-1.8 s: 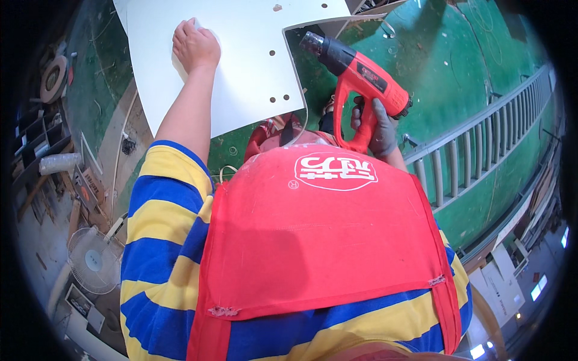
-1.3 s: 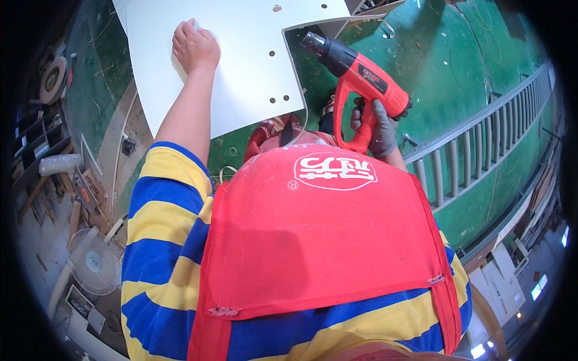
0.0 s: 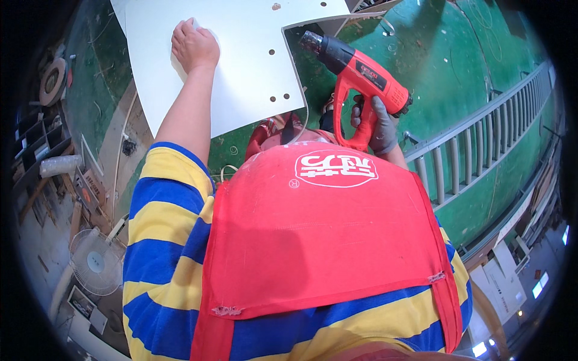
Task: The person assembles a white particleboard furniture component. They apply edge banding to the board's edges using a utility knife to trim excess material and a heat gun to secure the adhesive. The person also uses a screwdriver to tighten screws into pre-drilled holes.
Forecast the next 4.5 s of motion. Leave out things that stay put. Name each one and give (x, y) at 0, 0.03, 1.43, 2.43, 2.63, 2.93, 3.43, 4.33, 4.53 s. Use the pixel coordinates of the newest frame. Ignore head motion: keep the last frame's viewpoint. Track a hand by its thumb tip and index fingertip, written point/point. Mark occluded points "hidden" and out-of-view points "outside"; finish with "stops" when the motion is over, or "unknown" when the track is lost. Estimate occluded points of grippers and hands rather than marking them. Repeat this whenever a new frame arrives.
red and black heat gun: (365, 79) (365, 78) (367, 78) (366, 79) (366, 79) (367, 79) (367, 79) (469, 1) outside
left hand: (200, 28)/(190, 18) (200, 28)/(190, 18) (201, 27)/(191, 18) (200, 28)/(191, 19) (199, 28)/(190, 19) (200, 28)/(190, 18) (201, 26)/(191, 17) (190, 40)/(180, 31) (190, 42)/(183, 32)
right hand: (377, 98)/(360, 95) (377, 98)/(360, 95) (380, 96)/(360, 96) (379, 97)/(361, 96) (379, 97)/(361, 96) (380, 98)/(361, 96) (380, 97)/(361, 97) (465, 22)/(466, 15) outside

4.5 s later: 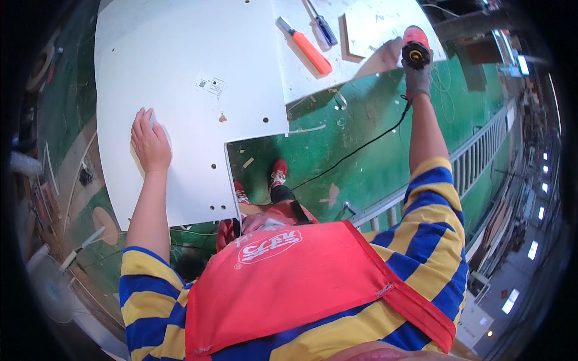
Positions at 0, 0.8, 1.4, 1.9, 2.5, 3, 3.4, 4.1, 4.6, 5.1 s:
red and black heat gun: (415, 47) (386, 43) stops
small particleboard block: (359, 36) (347, 112) (250, 174) (247, 168) (249, 171) (251, 172) (247, 168) (248, 169) (234, 162) (227, 159)
left hand: (154, 124)/(149, 110) (164, 119)/(154, 105) (207, 46)/(196, 33) (208, 46)/(196, 32) (214, 47)/(201, 32) stops
right hand: (402, 61)/(423, 54) (348, 102)/(339, 95) (242, 161)/(246, 152) (238, 156)/(241, 151) (239, 159)/(242, 155) (242, 162)/(245, 155) (227, 170)/(242, 152) (225, 171)/(244, 151) (216, 170)/(237, 152) (212, 168)/(235, 148)

